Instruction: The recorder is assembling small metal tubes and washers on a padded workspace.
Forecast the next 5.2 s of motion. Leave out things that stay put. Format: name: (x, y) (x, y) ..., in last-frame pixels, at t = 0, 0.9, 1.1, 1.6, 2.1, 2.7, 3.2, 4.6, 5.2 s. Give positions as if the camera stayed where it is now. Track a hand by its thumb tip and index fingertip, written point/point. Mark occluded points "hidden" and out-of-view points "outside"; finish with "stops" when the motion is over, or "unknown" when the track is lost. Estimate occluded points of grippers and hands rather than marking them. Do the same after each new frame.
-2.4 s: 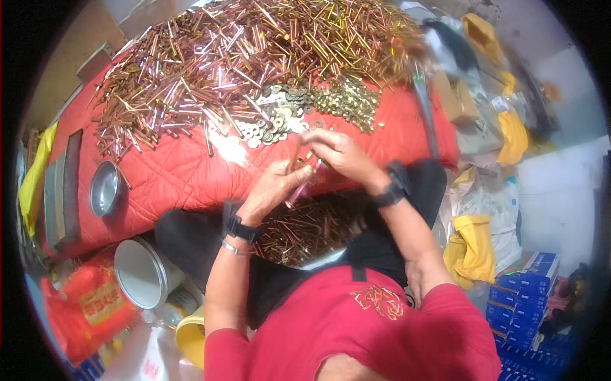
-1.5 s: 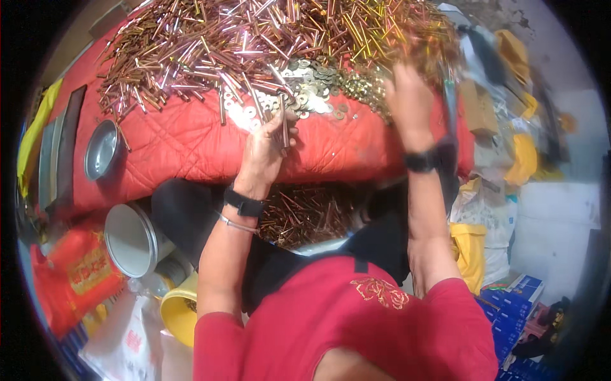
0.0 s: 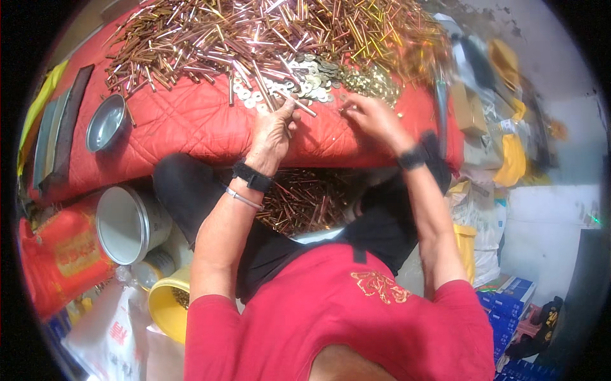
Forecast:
copper tube: (298, 104) (302, 107) (301, 105) (289, 111) (300, 113) (311, 114) (325, 116) (326, 125) (324, 130)
copper tube: (264, 89) (262, 86) (264, 81) (265, 87) (277, 95) (289, 97) (302, 94) (309, 100) (310, 104)
left hand: (291, 97)/(293, 94) (290, 98)/(290, 96) (293, 99)/(293, 99) (283, 100)/(295, 108) (295, 102)/(307, 112) (309, 107)/(316, 118) (320, 110)/(323, 123) (324, 119)/(322, 131) (322, 122)/(322, 134)
right hand: (350, 111)/(345, 107) (326, 118)/(321, 109) (324, 108)/(321, 104) (372, 107)/(370, 101) (369, 98)/(369, 99) (343, 101)/(335, 94) (346, 105)/(348, 97) (341, 104)/(341, 83) (338, 110)/(333, 97)

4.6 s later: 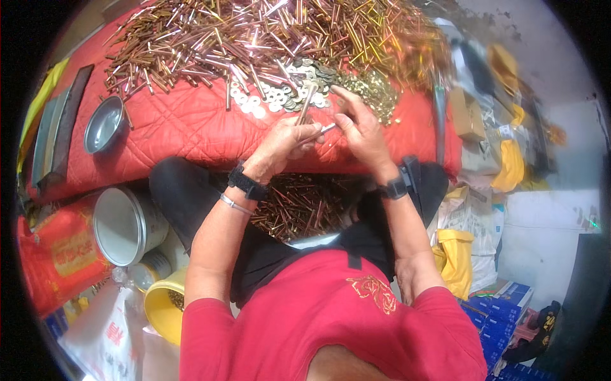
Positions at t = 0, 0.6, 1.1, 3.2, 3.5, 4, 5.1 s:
copper tube: (305, 106) (307, 109) (308, 121) hidden hidden hidden hidden
copper tube: hidden hidden hidden (295, 117) (293, 112) (316, 107) (294, 108)
copper tube: hidden hidden hidden (269, 100) (263, 100) (286, 95) (257, 85)
left hand: (320, 125)/(318, 137) (318, 128)/(318, 140) (320, 135)/(320, 148) (285, 107)/(292, 106) (283, 104)/(289, 101) (301, 106)/(309, 112) (267, 93)/(283, 94)
right hand: (337, 110)/(338, 89) (335, 116)/(330, 102) (334, 125)/(326, 112) (350, 95)/(346, 95) (346, 99)/(337, 96) (341, 114)/(334, 103) (321, 124)/(313, 121)

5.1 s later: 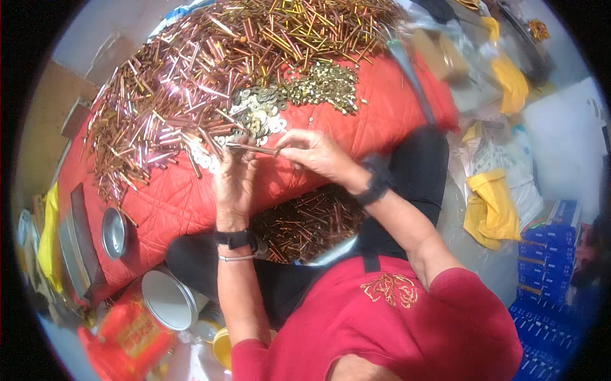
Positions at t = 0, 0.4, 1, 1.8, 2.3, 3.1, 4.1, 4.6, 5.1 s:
copper tube: (252, 149) (254, 157) (257, 166) (272, 164) (257, 152) (277, 162) (279, 158) (289, 153) (291, 153)
copper tube: (211, 144) (227, 153) (214, 142) (245, 142) (224, 146) (270, 163) (253, 143) (265, 142) (266, 143)
left hand: (222, 148)/(239, 138) (247, 152)/(252, 147) (248, 146)/(262, 142) (267, 147)/(281, 151) (236, 142)/(250, 136) (274, 157)/(274, 148) (270, 156)/(281, 164) (279, 154)/(289, 164) (282, 154)/(291, 164)
right hand: (282, 152)/(274, 152) (264, 143)/(261, 132) (332, 112)/(331, 106) (285, 130)/(279, 124) (278, 150)/(276, 150) (282, 163)/(280, 156) (291, 132)/(288, 132) (292, 131)/(285, 116) (293, 128)/(285, 109)

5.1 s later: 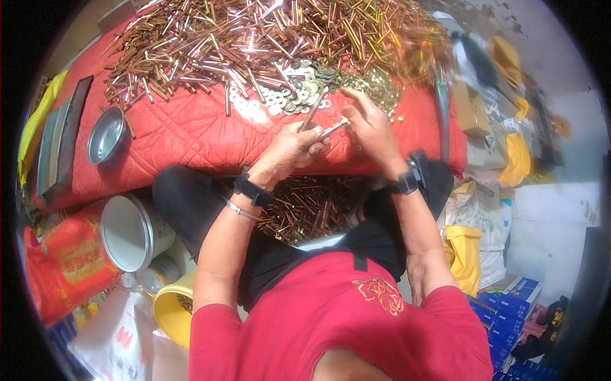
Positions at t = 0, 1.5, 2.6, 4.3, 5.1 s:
copper tube: hidden hidden (279, 103) (323, 136) (302, 113)
left hand: (323, 127)/(325, 140) (331, 142)/(338, 127) (285, 108)/(293, 109) (315, 129)/(314, 128) (297, 114)/(307, 117)
right hand: (343, 110)/(342, 92) (361, 89)/(359, 84) (356, 117)/(354, 113) (348, 142)/(337, 134) (376, 112)/(375, 108)

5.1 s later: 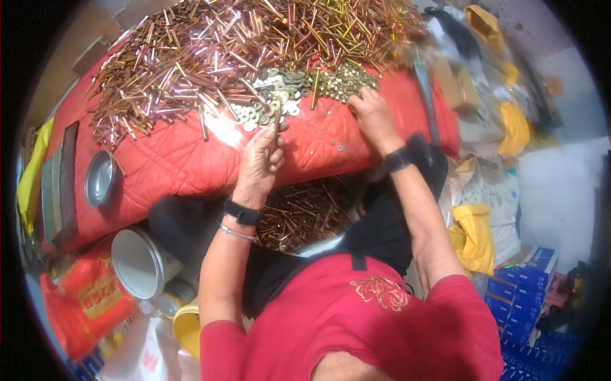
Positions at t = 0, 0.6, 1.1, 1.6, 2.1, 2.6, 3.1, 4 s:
copper tube: (277, 124) (301, 127) (302, 131) (305, 138) (313, 145) (317, 180) (321, 174) (317, 181)
left hand: (271, 126)/(284, 126) (293, 133)/(297, 131) (294, 134)/(298, 135) (297, 137)/(302, 143) (306, 146)/(308, 151) (308, 177)/(309, 184) (310, 176)/(312, 180) (307, 181)/(307, 187)
right hand: (355, 106)/(352, 102) (314, 116)/(313, 111) (315, 123)/(316, 117) (322, 133)/(323, 128) (328, 140)/(326, 136) (333, 170)/(333, 166) (334, 166)/(336, 163) (331, 175)/(333, 170)

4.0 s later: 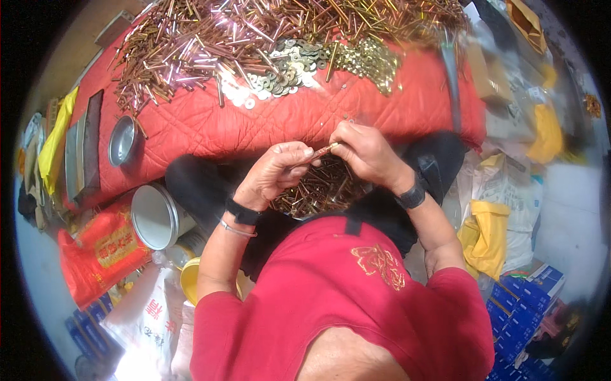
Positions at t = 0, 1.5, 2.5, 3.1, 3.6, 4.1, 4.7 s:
copper tube: (320, 152) (328, 158) (333, 156) (338, 162) (334, 153) (329, 146) (325, 151)
left hand: (310, 151)/(311, 157) (319, 166)/(316, 165) (325, 160)/(319, 162) (332, 166)/(327, 167) (327, 155)/(323, 158) (324, 149)/(320, 153) (320, 151)/(318, 156)
right hand: (334, 148)/(337, 143) (341, 156)/(346, 153) (342, 157)/(337, 139) (345, 152)/(339, 129) (338, 141)/(334, 115) (336, 135)/(331, 113) (327, 137)/(318, 122)

